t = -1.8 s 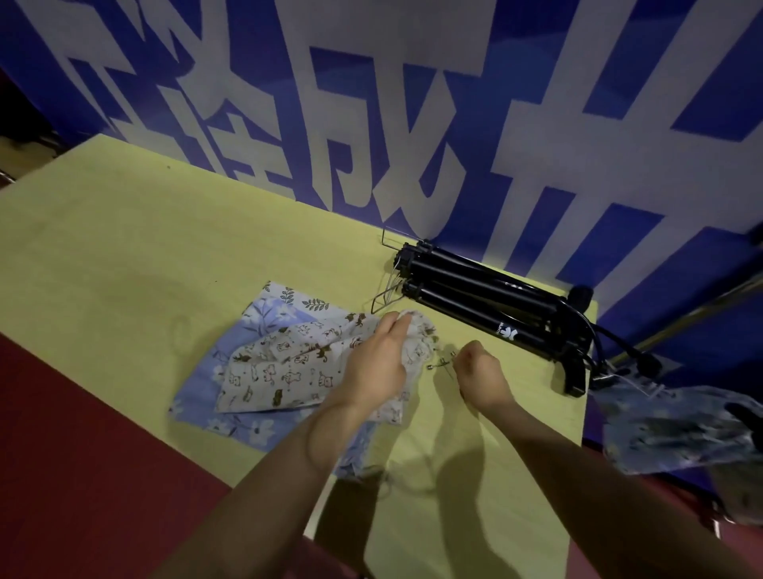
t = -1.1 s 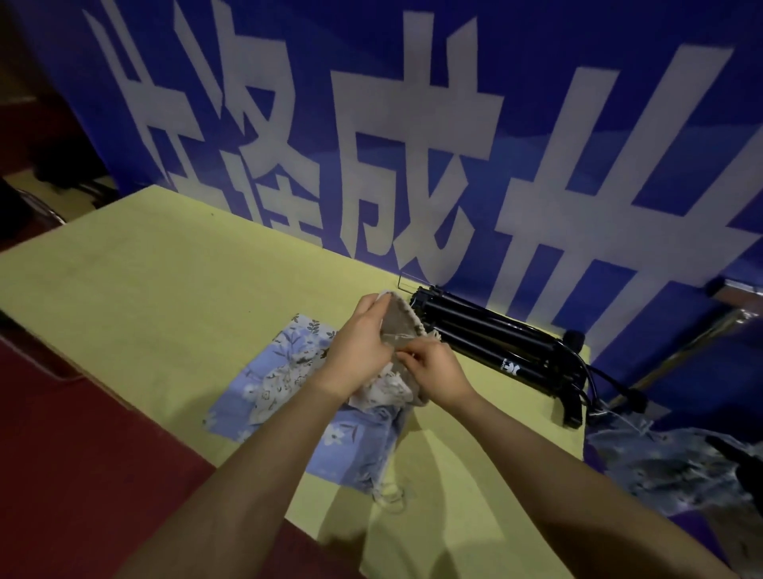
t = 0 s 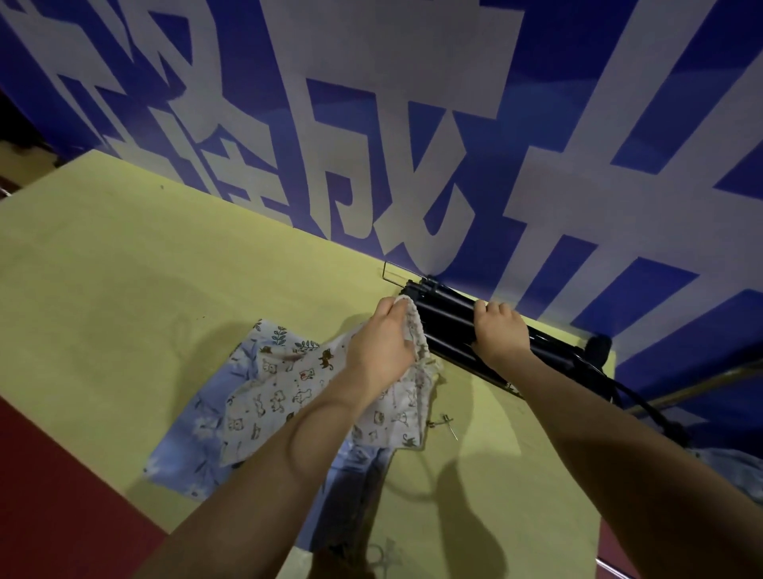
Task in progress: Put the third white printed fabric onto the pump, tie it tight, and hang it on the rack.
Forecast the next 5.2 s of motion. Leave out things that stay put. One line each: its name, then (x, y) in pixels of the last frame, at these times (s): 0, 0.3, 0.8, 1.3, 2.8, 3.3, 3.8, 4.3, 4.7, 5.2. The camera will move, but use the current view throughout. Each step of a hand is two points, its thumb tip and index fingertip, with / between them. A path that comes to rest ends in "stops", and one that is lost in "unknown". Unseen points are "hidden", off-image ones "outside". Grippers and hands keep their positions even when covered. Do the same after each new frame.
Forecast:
white printed drawstring bag: (312, 392) (310, 393) (298, 402) (294, 418) (360, 464) (349, 483) (299, 415) (352, 458) (376, 451) (370, 501)
black hand pump: (501, 334) (512, 327) (523, 359) (529, 394) (514, 469) (482, 454) (496, 440) (445, 347) (425, 320) (455, 369)
left hand: (402, 334)/(403, 294) (399, 341)/(401, 299) (396, 369)/(408, 322) (396, 377)/(419, 309) (379, 347)/(343, 387) (402, 376)/(404, 386) (419, 427)/(408, 376) (392, 394)/(347, 374) (377, 387)/(335, 374) (391, 419)/(369, 376)
right hand: (474, 337)/(479, 307) (486, 324)/(491, 287) (484, 358)/(506, 312) (486, 385)/(509, 343) (482, 486)/(483, 425) (450, 463)/(450, 397) (452, 444)/(432, 385) (396, 448)/(420, 405) (451, 383)/(434, 377) (432, 383)/(434, 361)

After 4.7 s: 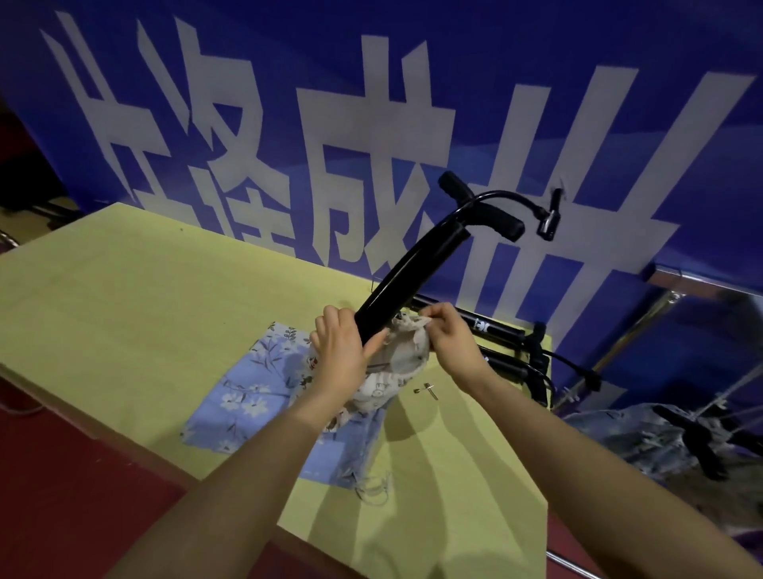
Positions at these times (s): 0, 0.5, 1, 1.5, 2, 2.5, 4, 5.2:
white printed drawstring bag: (381, 372) (381, 393) (367, 395) (360, 396) (374, 381) (385, 372) (411, 362) (532, 411)
black hand pump: (411, 275) (431, 291) (414, 312) (388, 320) (379, 312) (382, 299) (443, 272) (588, 271)
left hand: (381, 325)/(351, 322) (392, 338)/(376, 317) (362, 294)/(360, 224) (352, 316)/(389, 261) (358, 299)/(376, 249) (378, 296)/(376, 246) (463, 261)/(423, 248) (565, 272)/(546, 284)
right hand: (429, 322)/(418, 317) (418, 298)/(419, 292) (394, 341)/(406, 327) (392, 356)/(400, 342) (441, 338)/(430, 342) (480, 290)/(466, 282) (470, 127)/(473, 182) (606, 114)/(606, 172)

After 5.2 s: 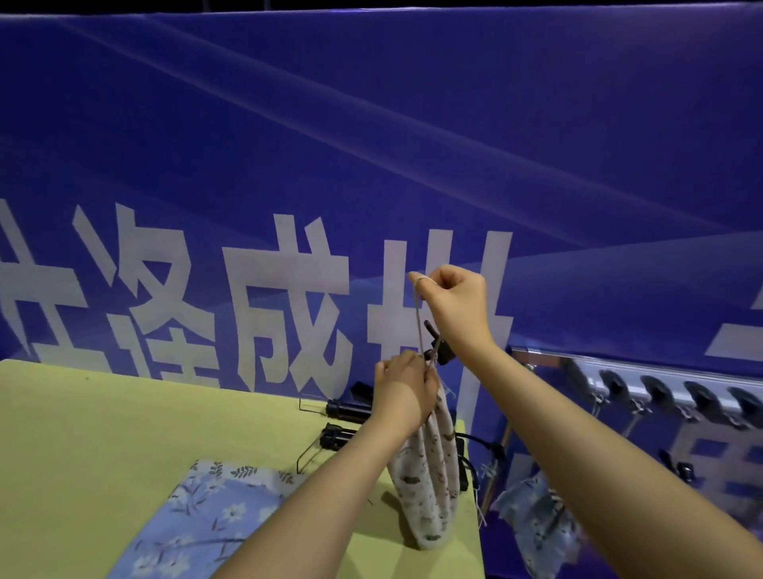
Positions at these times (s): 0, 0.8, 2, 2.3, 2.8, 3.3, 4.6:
white printed drawstring bag: (426, 472) (523, 490) outside outside outside outside (762, 493)
black hand pump: (439, 358) (545, 426) outside outside outside outside outside
left hand: (429, 361)/(423, 372) (533, 384)/(518, 386) outside outside (734, 426)/(731, 429) (758, 440)/(736, 427) (633, 454)/(647, 460)
right hand: (416, 269)/(426, 298) (543, 277)/(560, 314) outside outside (756, 424)/(746, 426) (755, 419)/(748, 419) (674, 460)/(663, 463)

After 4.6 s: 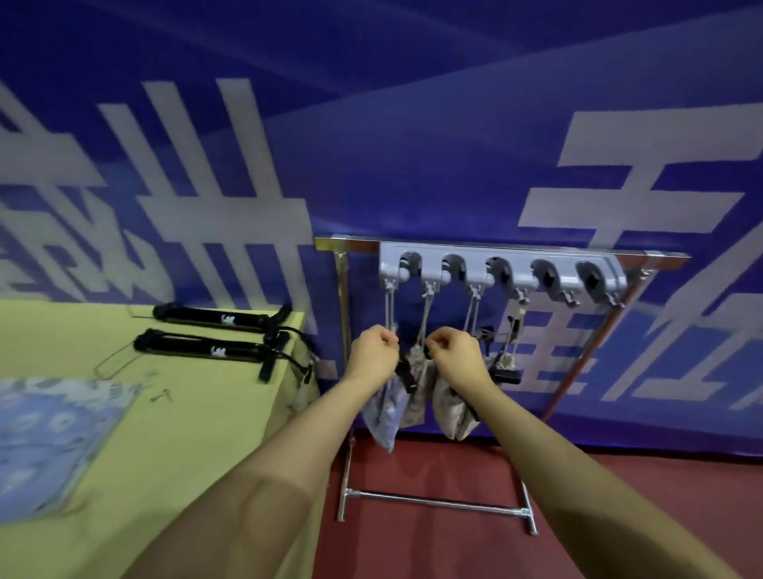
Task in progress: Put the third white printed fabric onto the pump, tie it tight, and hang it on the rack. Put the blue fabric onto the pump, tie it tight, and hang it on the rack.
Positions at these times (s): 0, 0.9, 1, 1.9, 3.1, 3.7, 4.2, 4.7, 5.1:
blue floral drawstring bag: (42, 448) (42, 448) (51, 457) (55, 453) (78, 452) (71, 441) (103, 415) (99, 414) (116, 414)
small metal inflation needle: (157, 396) hidden hidden hidden (170, 397) (137, 368) (63, 340) hidden hidden
left hand: (389, 341)/(397, 346) (68, 418)/(58, 427) (75, 425)/(54, 441) (44, 408)/(64, 384) (93, 395)/(101, 356) (61, 397)/(84, 347) (28, 376)/(43, 320) (29, 366)/(32, 312) (32, 367)/(44, 318)
right hand: (430, 343)/(423, 346) (115, 405)/(113, 411) (115, 413)/(111, 415) (91, 384)/(79, 384) (181, 383)/(182, 387) (146, 366)/(142, 369) (69, 341)/(61, 340) (44, 357)/(56, 332) (95, 342)/(96, 345)

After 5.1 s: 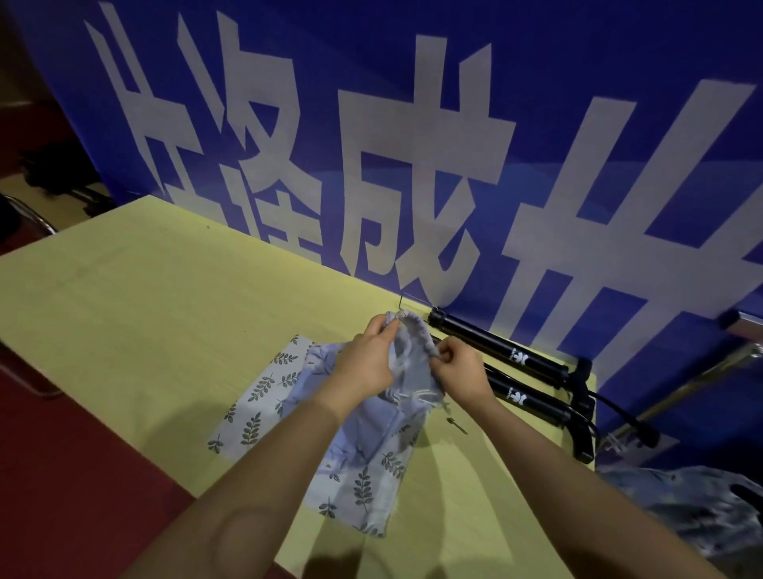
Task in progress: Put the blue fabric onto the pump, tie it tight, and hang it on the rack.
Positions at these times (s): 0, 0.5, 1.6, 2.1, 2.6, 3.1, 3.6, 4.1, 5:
blue floral drawstring bag: (364, 406) (367, 393) (368, 395) (380, 410) (380, 395) (381, 385) (387, 393) (421, 399) (403, 407)
black hand pump with white logo: (510, 393) (505, 382) (535, 378) (507, 390) (504, 377) (492, 314) (477, 266) (480, 280) (427, 313)
left hand: (379, 366)/(393, 313) (416, 358)/(423, 335) (406, 363)/(407, 326) (418, 356)/(423, 304) (423, 368)/(435, 321) (435, 339)/(414, 315) (427, 336)/(391, 328) (415, 333)/(395, 316) (399, 295)/(390, 216)
right hand: (431, 355)/(431, 359) (479, 385)/(485, 363) (503, 372)/(524, 350) (478, 401)/(475, 369) (460, 376)/(461, 356) (466, 344)/(471, 327) (440, 371)/(445, 381) (459, 283)/(455, 283) (401, 336)/(423, 327)

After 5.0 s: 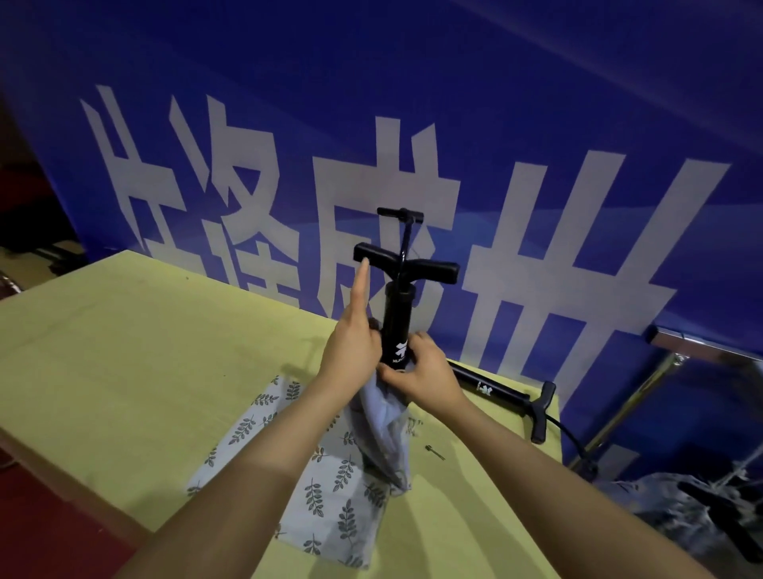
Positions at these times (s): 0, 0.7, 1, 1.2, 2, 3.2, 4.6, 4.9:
blue floral drawstring bag: (381, 424) (370, 427) (373, 435) (373, 436) (384, 421) (389, 419) (370, 445) (371, 449)
black hand pump with white logo: (396, 334) (379, 345) (388, 349) (386, 348) (415, 340) (416, 319) (414, 327) (423, 313)
left hand: (373, 324)/(362, 257) (357, 327)/(362, 286) (372, 325)/(371, 282) (374, 322)/(370, 282) (401, 318)/(393, 309) (432, 326)/(427, 323) (420, 334)/(398, 302) (428, 320)/(408, 285)
right hand: (376, 362)/(395, 352) (410, 360)/(401, 352) (392, 385)/(400, 359) (387, 405)/(408, 395) (470, 310)/(459, 313) (436, 339)/(435, 335) (408, 218)/(422, 252) (451, 192)/(462, 232)

